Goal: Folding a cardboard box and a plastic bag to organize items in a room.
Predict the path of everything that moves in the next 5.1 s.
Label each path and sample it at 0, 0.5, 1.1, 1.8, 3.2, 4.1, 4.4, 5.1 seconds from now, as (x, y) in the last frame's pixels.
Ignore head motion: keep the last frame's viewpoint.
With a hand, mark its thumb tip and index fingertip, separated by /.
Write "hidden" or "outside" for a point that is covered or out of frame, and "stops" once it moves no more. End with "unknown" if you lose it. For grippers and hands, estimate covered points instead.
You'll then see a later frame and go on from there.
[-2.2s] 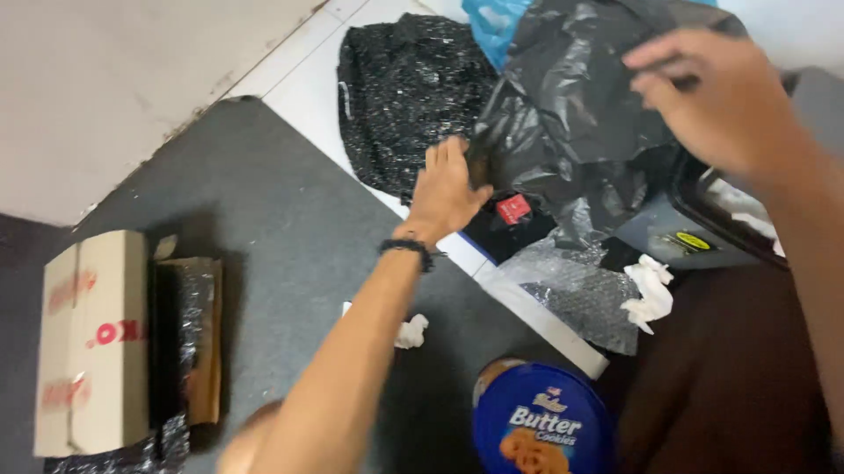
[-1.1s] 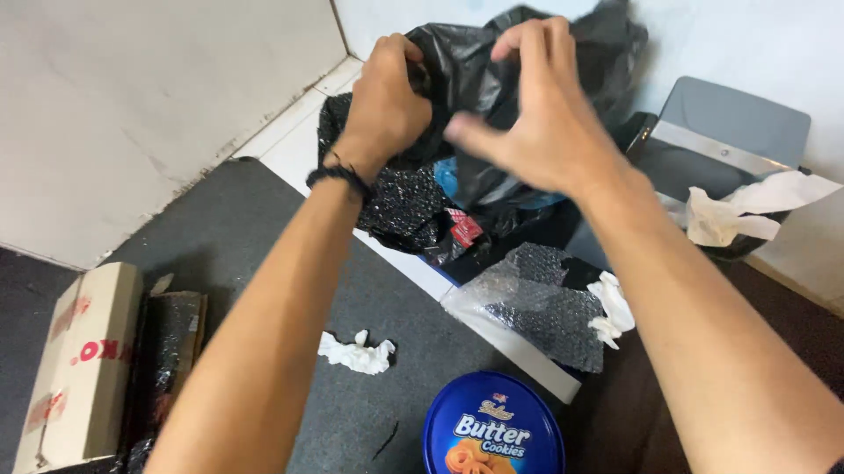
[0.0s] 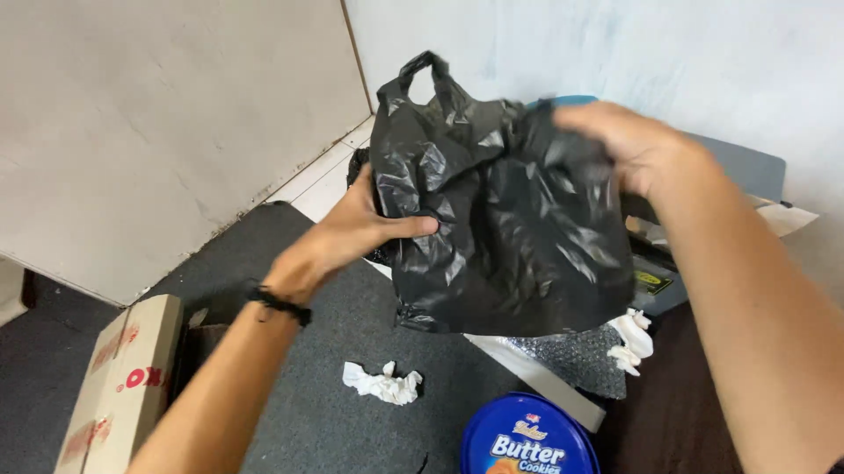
black plastic bag: (501, 217) (466, 159) (462, 158) (455, 171) (492, 231) (456, 200) (453, 211) (445, 208)
left hand: (423, 216)/(399, 164) (362, 176)/(357, 156) (339, 158)/(337, 135) (366, 173)/(358, 180) (377, 155)/(382, 179) (354, 154)/(351, 163) (338, 143)/(345, 151) (358, 131)/(345, 102)
right hand: (553, 125)/(546, 138) (593, 104)/(597, 103) (574, 124)/(566, 118) (583, 94)/(590, 108) (544, 125)/(535, 131) (550, 126)/(547, 138) (545, 123)/(543, 130) (566, 96)/(552, 104)

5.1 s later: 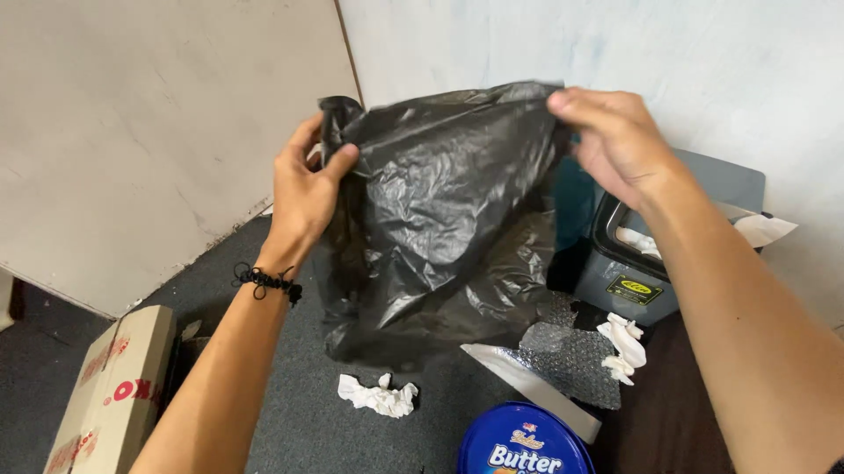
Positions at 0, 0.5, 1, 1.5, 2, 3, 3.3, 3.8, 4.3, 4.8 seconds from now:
black plastic bag: (438, 217) (418, 180) (448, 204) (476, 197) (484, 197) (478, 189) (489, 167) (449, 177) (475, 186) (432, 221)
left hand: (352, 143)/(339, 116) (285, 117)/(265, 96) (367, 175)/(325, 104) (341, 171)/(300, 137) (363, 189)/(366, 163) (326, 156)/(345, 145) (361, 171)/(367, 163) (334, 141)/(342, 152) (318, 153)/(341, 155) (343, 221)/(326, 205)
right hand: (551, 110)/(538, 117) (544, 217)/(539, 177) (532, 177)/(529, 164) (563, 140)/(587, 109) (583, 139)/(588, 78) (576, 169)/(561, 153) (621, 137)/(592, 155) (561, 198)/(568, 172) (608, 107)/(599, 104) (585, 117)/(614, 122)

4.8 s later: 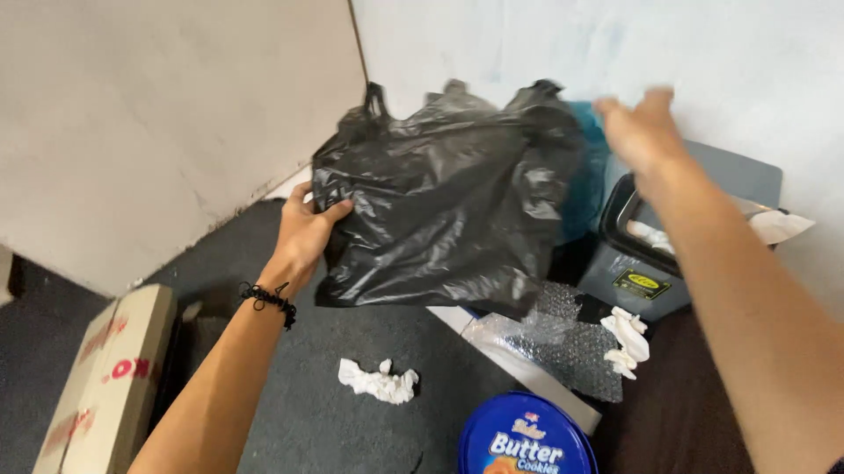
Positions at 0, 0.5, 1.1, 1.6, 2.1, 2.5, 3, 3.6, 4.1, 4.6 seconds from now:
black plastic bag: (442, 204) (375, 324) (363, 320) (346, 295) (327, 296) (333, 288) (380, 300) stops
blue butter cookies tub: (527, 441) (527, 441) (544, 367) (522, 371) stops
crumpled white tissue: (378, 382) (378, 382) (378, 382) (378, 382) (356, 381) (384, 346) (548, 164) (750, 145) (766, 183) (741, 222)
left hand: (349, 204)/(332, 188) (313, 340)/(288, 337) (400, 400)/(401, 363) (357, 332)/(353, 329) (342, 333)/(338, 329) (369, 346)/(366, 297) (494, 129)/(517, 95) (690, 121)/(715, 86) (698, 218)/(756, 94) (688, 218)/(728, 128)
right hand: (601, 103)/(629, 110) outside/(450, 400) (568, 434)/(505, 380) (471, 465)/(452, 407) (384, 396)/(359, 379) (392, 352)/(381, 333) (561, 166)/(548, 138) (766, 148)/(741, 112) (754, 185)/(746, 153) (705, 240)/(716, 188)

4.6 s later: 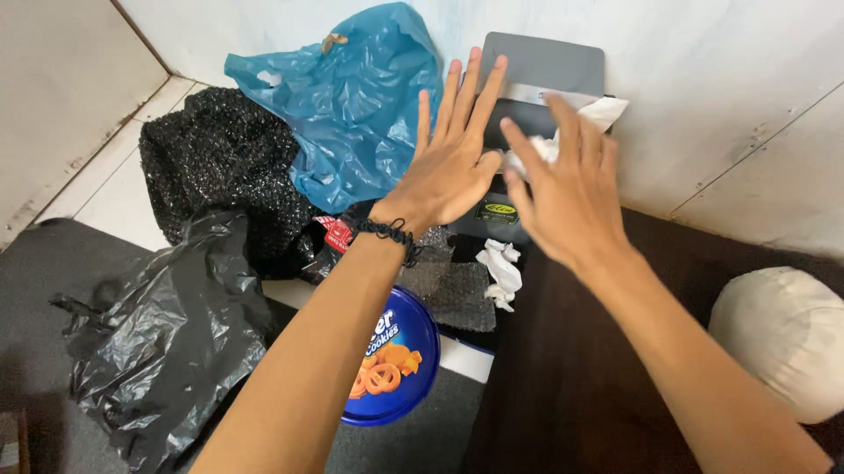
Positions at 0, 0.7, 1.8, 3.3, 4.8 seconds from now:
crumpled white tissue: (530, 154) hidden (532, 178) (539, 164) hidden
crumpled white tissue: (500, 273) (500, 273) (500, 273) (487, 267) (462, 155)
left hand: (491, 159)/(502, 59) (484, 200)/(497, 117) (478, 217)/(489, 134) (429, 257)/(409, 179) (442, 146)/(444, 128)
right hand: (509, 177)/(507, 123) (508, 156)/(509, 161) (503, 163)/(510, 149) (511, 304)/(477, 268) (540, 153)/(528, 136)

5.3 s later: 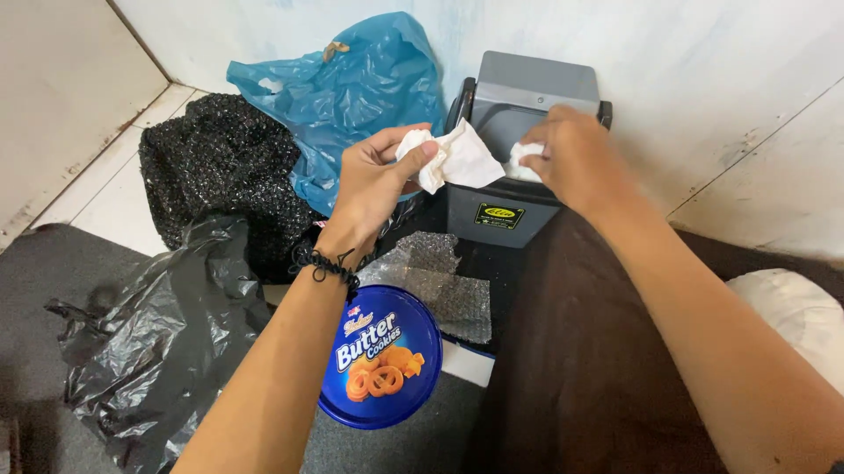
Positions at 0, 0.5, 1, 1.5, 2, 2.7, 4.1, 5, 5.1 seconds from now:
crumpled white tissue: (451, 157) (450, 155) (444, 154) (446, 158) (453, 154) (506, 127) hidden hidden hidden
gray trash bin swing lid: (537, 90) (542, 87) (548, 84) (548, 90) (552, 112) (552, 112) (570, 81) (493, 108) (483, 112)
left hand: (432, 146)/(432, 131) (428, 144)/(428, 130) (425, 146)/(424, 132) (423, 149)/(425, 136) (429, 146)/(429, 133) (422, 149)/(426, 145) (347, 161)/(367, 169) outside/(45, 217) outside/(32, 246)
right hand: (526, 163)/(524, 143) (536, 174)/(523, 172) (510, 176)/(514, 168) (519, 169)/(513, 171) (486, 135)/(484, 116) (521, 137)/(527, 117) (531, 179)/(542, 182) (376, 120)/(393, 111) (326, 139)/(339, 130)

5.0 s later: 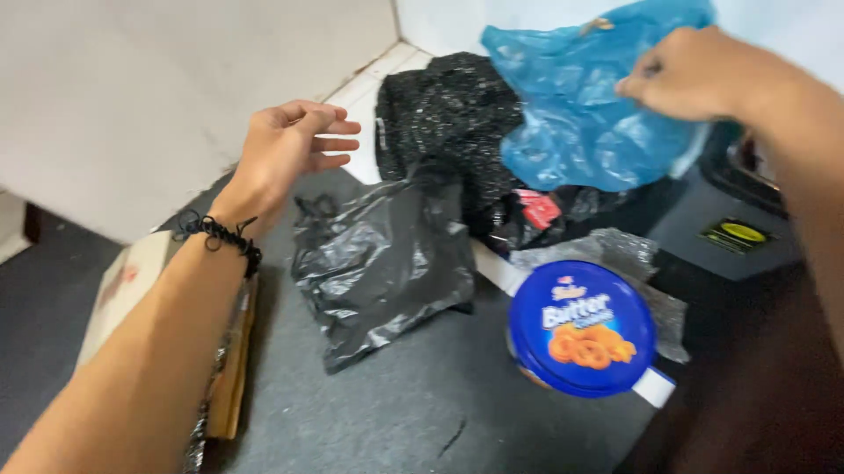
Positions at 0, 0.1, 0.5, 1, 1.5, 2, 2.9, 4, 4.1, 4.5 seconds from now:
black plastic bag: (385, 263) (385, 263) (385, 263) (389, 250) (372, 261) (370, 289) (369, 293) (364, 289) (363, 289) (349, 288)
left hand: (323, 113)/(343, 119) (309, 134)/(324, 140) (307, 295)/(286, 272) (339, 341)/(341, 346) (313, 352)/(315, 355) (323, 380)/(326, 391) (320, 389)/(320, 400) (336, 327)/(305, 298) (323, 333)/(292, 304) (340, 308)/(314, 276)
right hand: (622, 94)/(638, 89) (565, 104)/(573, 98) (482, 221)/(523, 173) (473, 292)/(478, 283) (463, 291)/(460, 296) (457, 318)/(460, 320) (475, 303)/(479, 301) (426, 288)/(435, 246) (431, 284)/(442, 244) (402, 265)/(405, 226)

